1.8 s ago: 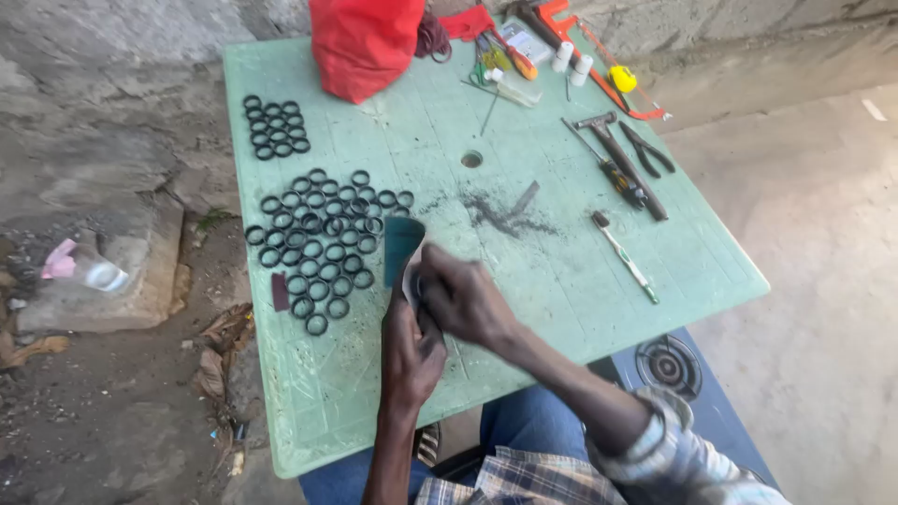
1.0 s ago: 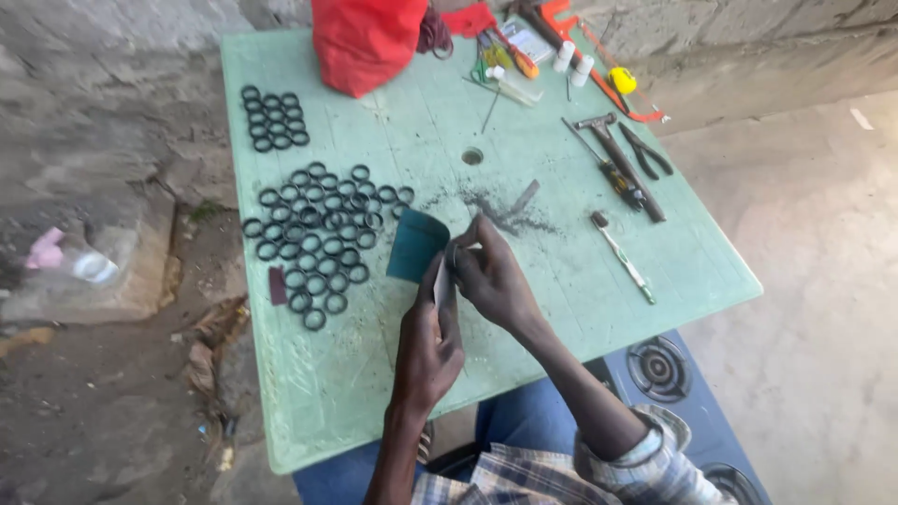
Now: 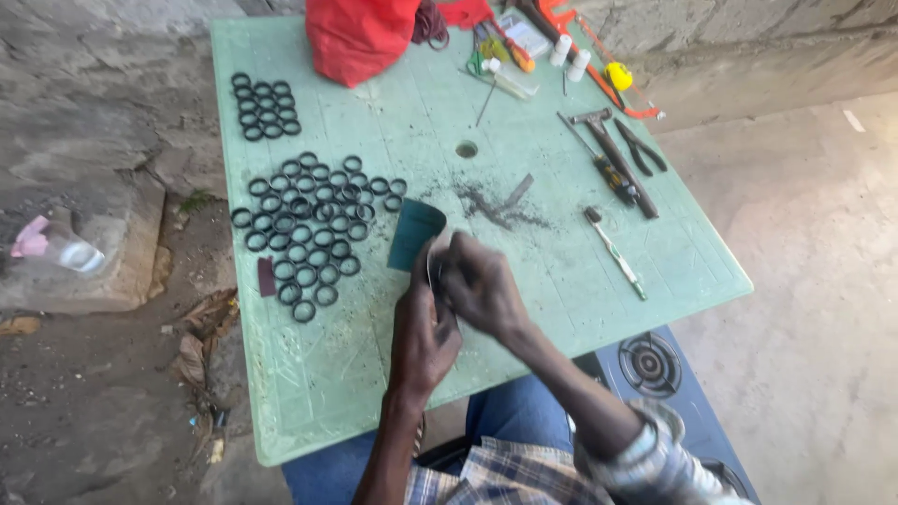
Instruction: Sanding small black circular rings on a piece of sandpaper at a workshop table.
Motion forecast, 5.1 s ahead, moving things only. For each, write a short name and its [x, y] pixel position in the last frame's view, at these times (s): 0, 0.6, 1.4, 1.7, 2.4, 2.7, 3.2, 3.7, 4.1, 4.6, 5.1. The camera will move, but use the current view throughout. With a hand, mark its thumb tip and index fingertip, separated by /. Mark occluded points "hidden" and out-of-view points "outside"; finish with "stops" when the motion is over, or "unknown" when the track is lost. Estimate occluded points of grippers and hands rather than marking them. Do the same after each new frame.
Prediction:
sandpaper sheet with teal backing: [427, 245] [433, 257] [432, 268] [428, 266] [423, 255] [433, 257] [425, 253] [431, 257] [418, 251] [428, 250] [436, 247]
small black ring: [439, 274] [446, 257] [452, 272] [454, 277] [447, 274] [460, 257] [442, 275] [456, 258] [451, 265] [456, 259] hidden
left hand: [455, 315]/[434, 238] [441, 330]/[424, 251] [437, 314]/[426, 262] [433, 309]/[427, 253] [441, 296]/[431, 246] [447, 310]/[435, 250] [444, 307]/[428, 246] [442, 313]/[434, 249] [462, 345]/[431, 253] [455, 340]/[435, 253] [444, 328]/[433, 251]
right hand: [451, 271]/[458, 267] [454, 248]/[458, 251] [453, 247]/[452, 251] [456, 270]/[455, 267] [448, 285]/[451, 273] [463, 251]/[467, 241] [449, 271]/[459, 277] [460, 249]/[463, 257] [456, 266]/[459, 254] [464, 260]/[466, 254] [458, 282]/[464, 283]

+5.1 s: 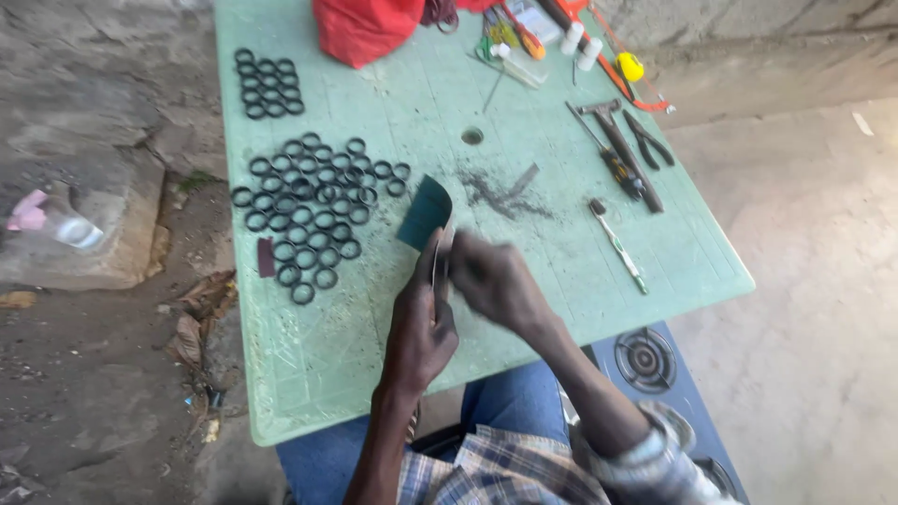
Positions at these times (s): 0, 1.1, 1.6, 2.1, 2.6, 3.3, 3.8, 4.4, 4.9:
sandpaper sheet with teal backing: [436, 227] [430, 246] [418, 249] [418, 253] [423, 261] [440, 261] [414, 271] [423, 281] [423, 281]
small black ring: hidden [448, 238] [432, 237] [429, 244] [459, 260] [480, 262] [495, 270] [466, 262] [442, 259]
left hand: [442, 310]/[434, 231] [444, 294]/[430, 242] [423, 302]/[415, 247] [421, 301]/[414, 261] [430, 301]/[421, 245] [445, 299]/[442, 266] [388, 291]/[335, 270] [478, 273]/[478, 247] [449, 270]/[442, 247]
right hand: [457, 264]/[464, 266] [447, 250]/[456, 242] [430, 247]/[440, 238] [428, 257]/[434, 238] [475, 263]/[473, 250] [485, 271]/[481, 249] [497, 267]/[494, 263] [510, 262]/[499, 257] [526, 198]/[524, 183]

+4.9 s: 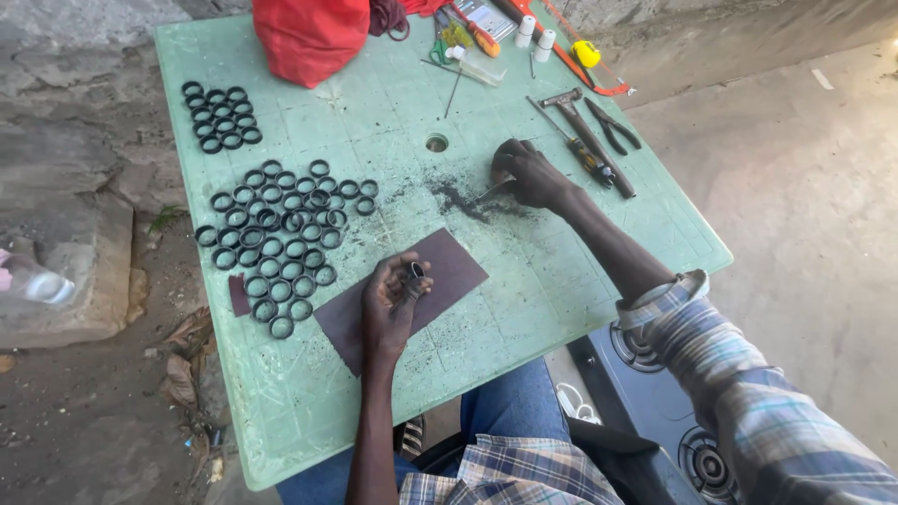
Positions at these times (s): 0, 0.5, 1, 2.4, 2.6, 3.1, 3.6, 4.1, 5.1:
thin metal blade: [495, 188] [513, 186] [423, 274] [443, 249] [436, 263] [427, 265] [415, 272] [417, 271] hidden
left hand: [424, 281]/[414, 257] [416, 281]/[408, 256] [410, 278]/[402, 256] [388, 272]/[398, 259] [389, 275]/[397, 261] [413, 289]/[398, 265] [402, 284]/[401, 267] stops
right hand: [498, 192]/[495, 177] [528, 182]/[529, 180] [430, 279]/[431, 280] [449, 254]/[449, 254] [439, 269]/[438, 264] [431, 274]/[427, 269] [422, 278]/[422, 268] stops

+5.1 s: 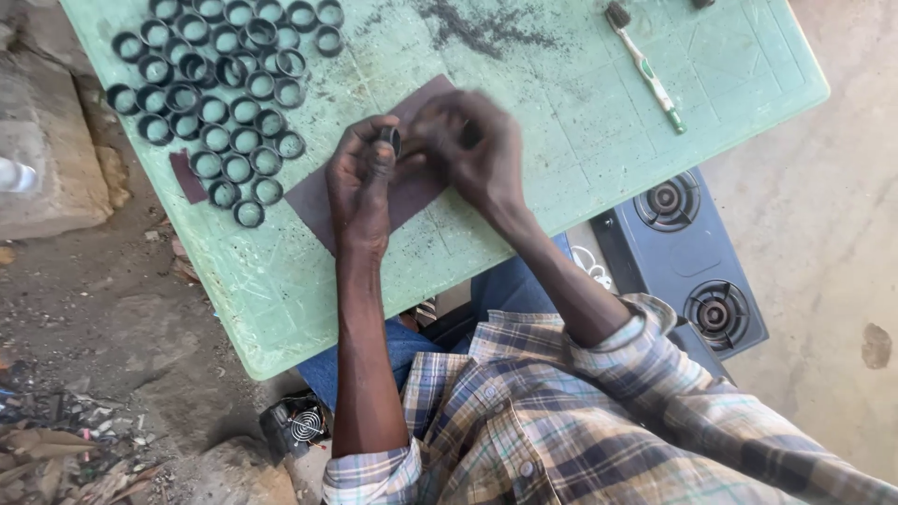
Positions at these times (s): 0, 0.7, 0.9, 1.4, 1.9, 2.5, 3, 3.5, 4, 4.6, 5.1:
thin metal blade: hidden [415, 135] [414, 134] [416, 137] [412, 140] [422, 148] [415, 142] [418, 144] [408, 141] [415, 138] [423, 111]
left hand: [390, 148]/[393, 123] [402, 144]/[398, 122] [397, 141]/[404, 127] [391, 139]/[408, 136] [392, 140]/[405, 133] [401, 146]/[400, 125] [393, 142]/[414, 140] [416, 154]/[403, 125] [378, 134]/[411, 165] [415, 156]/[406, 125] [401, 155]/[388, 120]
right hand: [421, 131]/[427, 118] [422, 140]/[427, 144] [420, 140]/[426, 143] [421, 141]/[430, 146] [416, 146]/[425, 151] [425, 154]/[429, 132] [422, 141]/[427, 138] [423, 144]/[426, 142] [417, 140]/[423, 134] [426, 138]/[431, 135] [436, 130]/[446, 137]

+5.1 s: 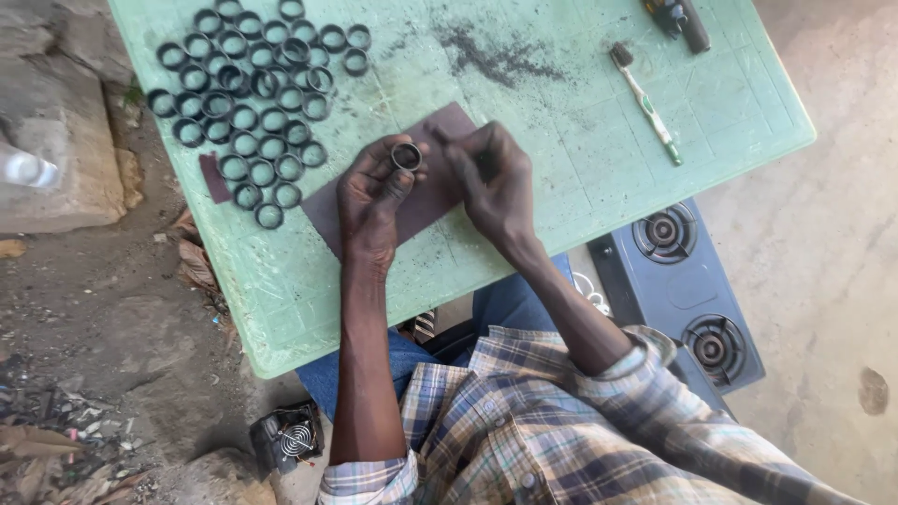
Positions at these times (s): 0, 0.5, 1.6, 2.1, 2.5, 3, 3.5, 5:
small black ring: [406, 156] [407, 155] [406, 155] [420, 163] [411, 162] [425, 170] [425, 165] [417, 165]
thin metal blade: [439, 135] [436, 130] [407, 157] [425, 137] [429, 174] [438, 176] [433, 165] hidden
left hand: [416, 173]/[405, 141] [416, 172]/[405, 138] [408, 173]/[411, 145] [424, 179]/[417, 147] [429, 181]/[411, 141] [441, 188]/[427, 151] [424, 170]/[429, 159] [410, 165]/[428, 157]
right hand: [451, 152]/[459, 158] [447, 145]/[457, 148] [418, 173]/[424, 163] [435, 151]/[441, 140] [438, 177]/[435, 180] [441, 173]/[443, 184] [442, 166]/[448, 164] [432, 161]/[442, 162]

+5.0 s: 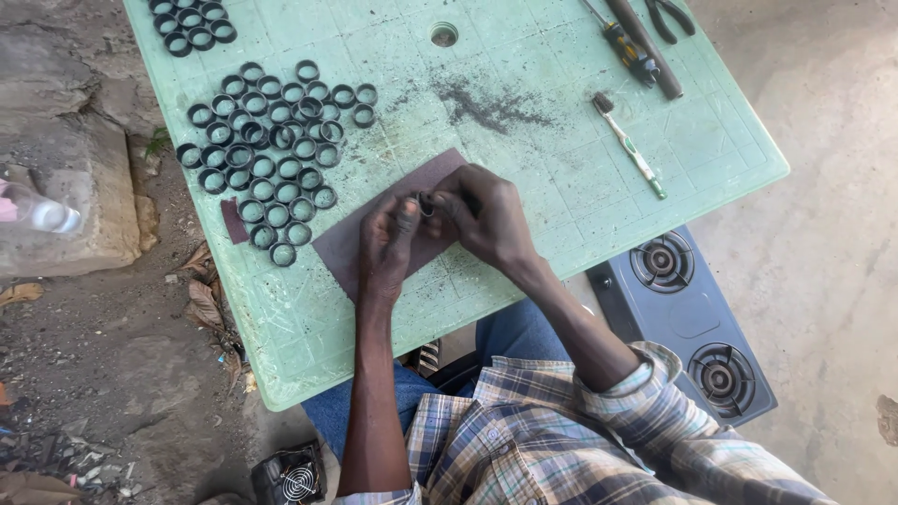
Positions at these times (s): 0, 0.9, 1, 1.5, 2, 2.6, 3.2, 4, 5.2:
small black ring: [424, 205] [421, 202] [422, 205] [424, 205] [414, 206] [405, 205] [398, 200] [400, 198] [423, 208]
thin metal blade: hidden hidden [418, 181] [427, 175] [449, 181] [433, 176] [418, 171] [422, 198] hidden
left hand: [417, 204]/[433, 198] [420, 212]/[417, 187] [422, 214]/[425, 189] [426, 216]/[425, 192] [422, 221]/[404, 196] [405, 212]/[403, 189] [397, 208]/[406, 191] [402, 213]/[390, 177] [429, 221]/[421, 191]
right hand: [437, 201]/[445, 201] [432, 196]/[435, 196] [430, 189]/[436, 183] [443, 181]/[455, 182] [460, 194]/[467, 192] [427, 202]/[440, 204] [427, 183]/[433, 181] [434, 210]/[438, 199] [439, 234]/[437, 223]

